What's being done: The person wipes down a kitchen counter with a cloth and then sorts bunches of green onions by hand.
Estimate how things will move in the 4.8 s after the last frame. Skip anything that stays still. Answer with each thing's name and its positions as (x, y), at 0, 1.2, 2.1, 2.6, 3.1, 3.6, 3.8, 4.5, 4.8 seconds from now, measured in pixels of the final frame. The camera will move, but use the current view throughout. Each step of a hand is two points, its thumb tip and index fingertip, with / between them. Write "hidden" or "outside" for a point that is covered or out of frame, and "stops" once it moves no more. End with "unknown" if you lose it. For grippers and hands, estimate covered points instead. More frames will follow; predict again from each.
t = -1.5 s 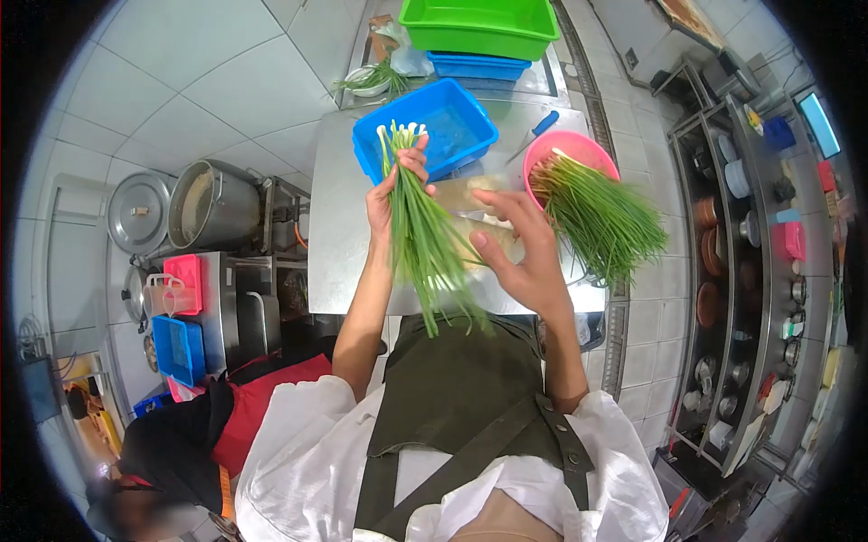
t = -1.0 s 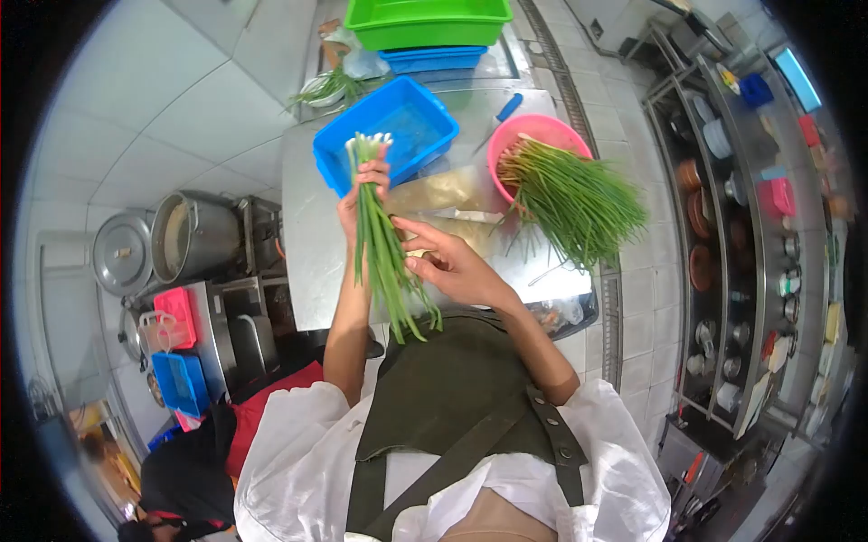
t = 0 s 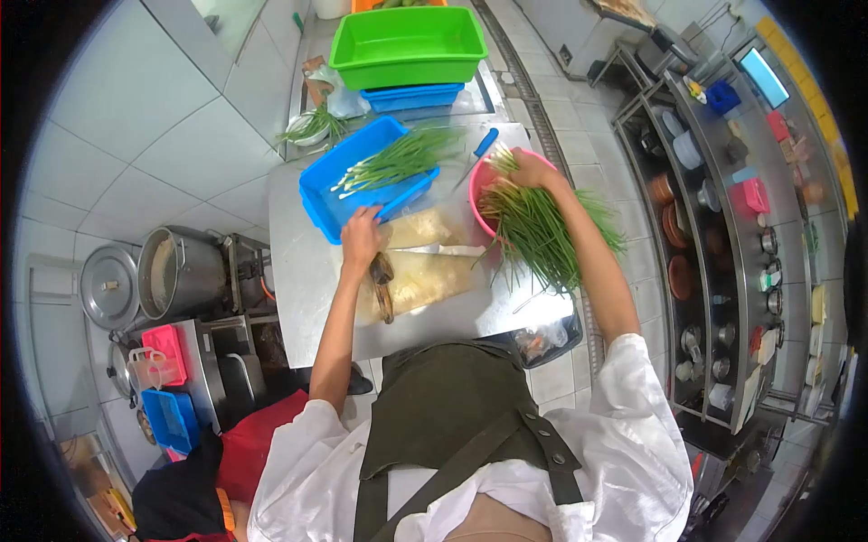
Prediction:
large bunch of green onions: (542, 196) (545, 156) (448, 174) (454, 194) (450, 205) (449, 216) (455, 225) (395, 242) (387, 241)
left hand: (373, 221)/(377, 204) (580, 89)/(585, 90) (424, 95)/(456, 83) (440, 114)/(469, 107) (438, 132)/(466, 120) (441, 145)/(460, 137) (466, 168)/(472, 160) (409, 196)/(418, 183) (410, 201)/(418, 192)
right hand: (503, 176)/(508, 156) (536, 45)/(527, 40) (514, 192)/(523, 153) (510, 210)/(512, 195) (505, 223)/(507, 196) (516, 224)/(521, 198) (494, 218)/(494, 186) (485, 160)/(472, 163) (495, 150)/(483, 154)

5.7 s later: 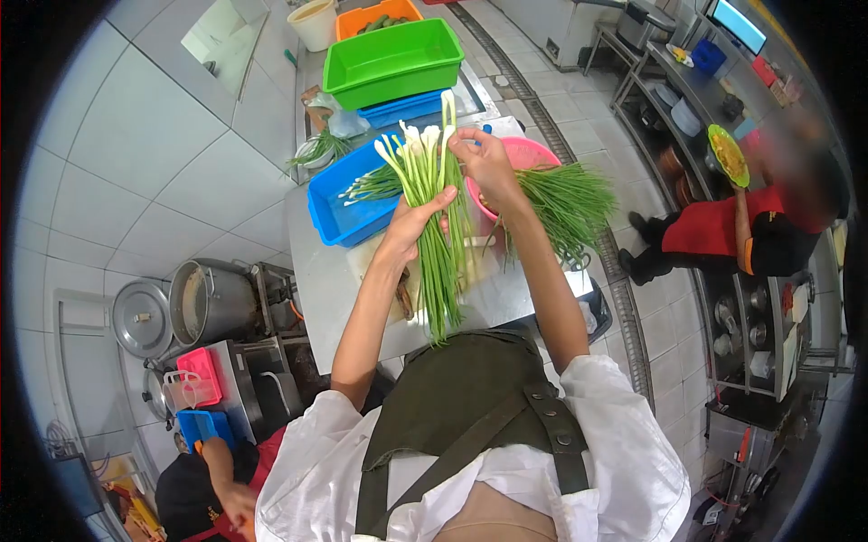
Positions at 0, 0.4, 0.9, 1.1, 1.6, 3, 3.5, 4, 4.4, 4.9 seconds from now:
large bunch of green onions: (434, 228) (434, 218) (421, 208) (420, 206) (421, 218) (418, 227) (421, 241) (403, 241) (420, 241) (409, 241)
left hand: (456, 191)/(447, 188) (451, 184)/(448, 179) (434, 171)/(431, 172) (436, 174)/(434, 176) (423, 173)/(421, 175) (421, 187)/(420, 182) (430, 209)/(428, 206) (381, 192)/(390, 193) (399, 178)/(408, 180) (386, 183)/(392, 181)
right hand: (452, 139)/(449, 137) (462, 143)/(456, 141) (477, 217)/(477, 204) (477, 215)/(476, 206) (538, 274)/(540, 274) (475, 245)/(470, 233) (492, 294)/(488, 298) (601, 332)/(608, 319) (514, 265)/(509, 235) (491, 246)/(475, 237)

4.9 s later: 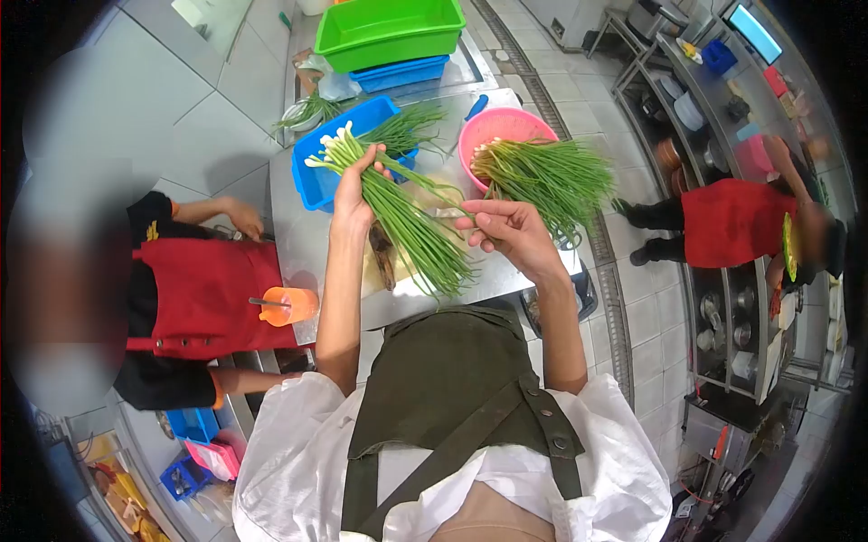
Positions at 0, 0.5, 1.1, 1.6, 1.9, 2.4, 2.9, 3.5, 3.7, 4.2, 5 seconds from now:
large bunch of green onions: (393, 207) (379, 162) (384, 204) (382, 206) (372, 205) (396, 197) (391, 204) (415, 203) (416, 201) (409, 210) (423, 211)
left hand: (372, 146)/(379, 144) (344, 129)/(353, 132) (354, 149)/(363, 143) (337, 145)/(347, 146) (318, 138)/(329, 140) (352, 129)/(367, 133) (353, 131)/(363, 140) (379, 130)/(391, 118) (388, 151)/(416, 112) (386, 156)/(432, 125) (423, 162)/(431, 151)
right hand: (480, 217)/(464, 207) (485, 197)/(474, 187) (436, 215)/(435, 208) (536, 293)/(538, 301) (589, 313)/(593, 305) (513, 252)/(518, 239) (503, 313)/(498, 315) (581, 267)/(582, 248) (501, 235)/(503, 205) (449, 190)/(445, 168) (439, 186)/(440, 161)

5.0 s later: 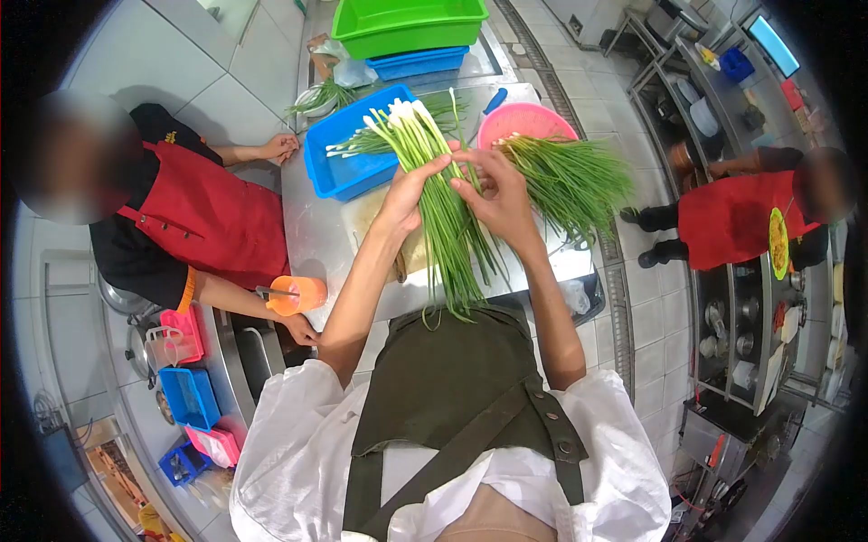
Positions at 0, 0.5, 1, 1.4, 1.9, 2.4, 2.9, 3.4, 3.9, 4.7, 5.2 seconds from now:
large bunch of green onions: (442, 206) (431, 198) (427, 217) (435, 228) (445, 234) (396, 202) (419, 208) (425, 200) (420, 176) (407, 160) (420, 168)
left hand: (445, 155)/(452, 145) (440, 165)/(451, 161) (448, 183)/(452, 187) (460, 194)/(464, 203) (463, 205)/(464, 207) (386, 171)/(400, 170) (376, 152)/(382, 144) (374, 134)/(379, 123) (369, 127)/(375, 125) (353, 125)/(359, 129) (360, 119)/(364, 124)
right hand: (461, 181)/(464, 155) (460, 185)/(457, 181) (467, 178)/(465, 188) (464, 204)/(469, 214) (463, 212)/(467, 224) (537, 311)/(533, 321) (599, 310)/(605, 305) (546, 280)/(551, 268) (505, 261)/(505, 253) (514, 328)/(513, 327) (592, 321)/(602, 321)

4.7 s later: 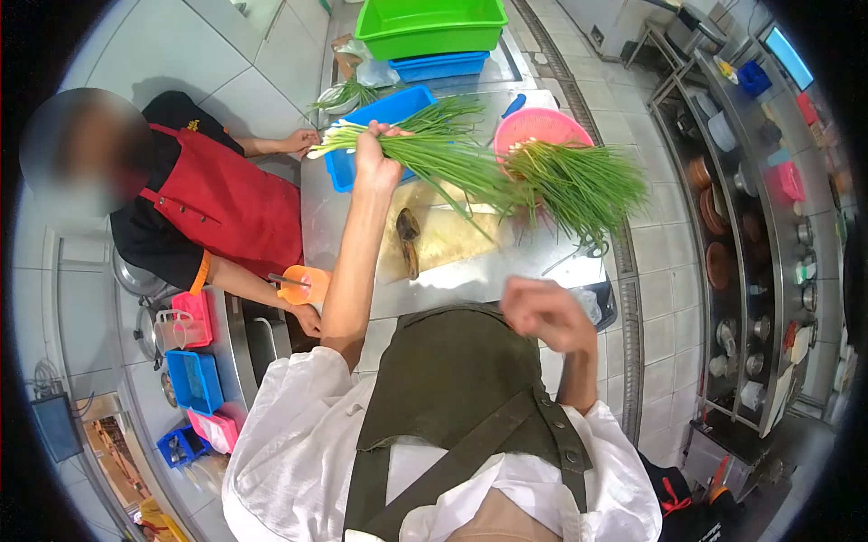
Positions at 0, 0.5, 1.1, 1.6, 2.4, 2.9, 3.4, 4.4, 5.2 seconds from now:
large bunch of green onions: (423, 157) (435, 165) (431, 179) (418, 179) (421, 177) (428, 196) (426, 191) (423, 207) (416, 197)
left hand: (372, 121)/(377, 125) (378, 115)/(382, 119) (380, 116)/(392, 119) (382, 153)/(392, 115) (390, 172)/(418, 119) (407, 162)/(429, 132) (397, 148)/(418, 137) (415, 167)/(429, 166) (378, 136)/(399, 124)
right hand: (518, 321)/(517, 322) (602, 330)/(612, 330) (495, 226)/(492, 204) (500, 215)/(481, 200) (436, 210)/(439, 202) (469, 113)/(458, 124) (437, 124)/(439, 108) (431, 170)/(431, 168) (633, 298)/(629, 295)

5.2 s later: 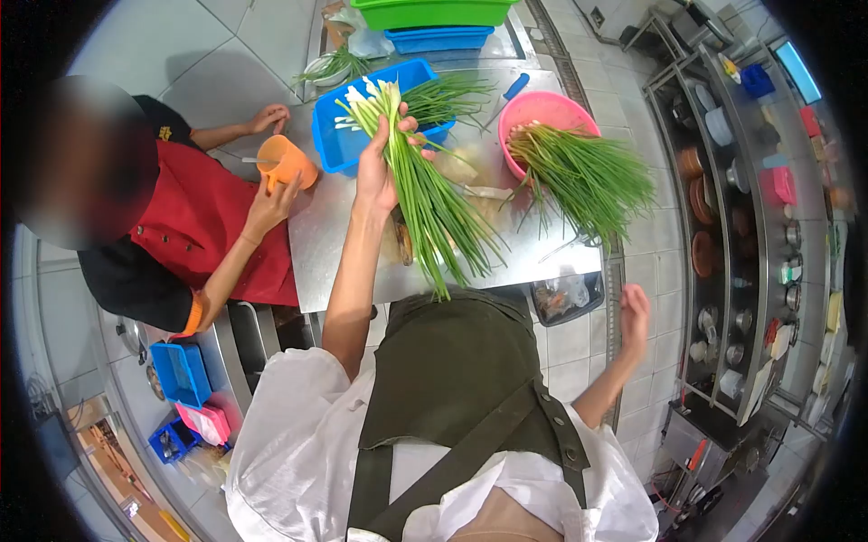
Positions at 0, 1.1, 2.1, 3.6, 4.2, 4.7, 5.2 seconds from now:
large bunch of green onions: (420, 187) (495, 232) (629, 411) (719, 373) (746, 278) (730, 255) (720, 322)
left hand: (380, 117)/(405, 105) (508, 155)/(529, 151) (633, 391)/(649, 342) (730, 346)/(731, 331) (748, 255)/(746, 235) (732, 252)/(722, 242) (719, 355)/(713, 363)
right hand: (629, 292)/(625, 289) (653, 292)/(647, 286) (659, 402)/(656, 380) (738, 373)/(740, 370) (783, 289)/(782, 286) (738, 204)/(738, 206) (670, 273)/(662, 271)

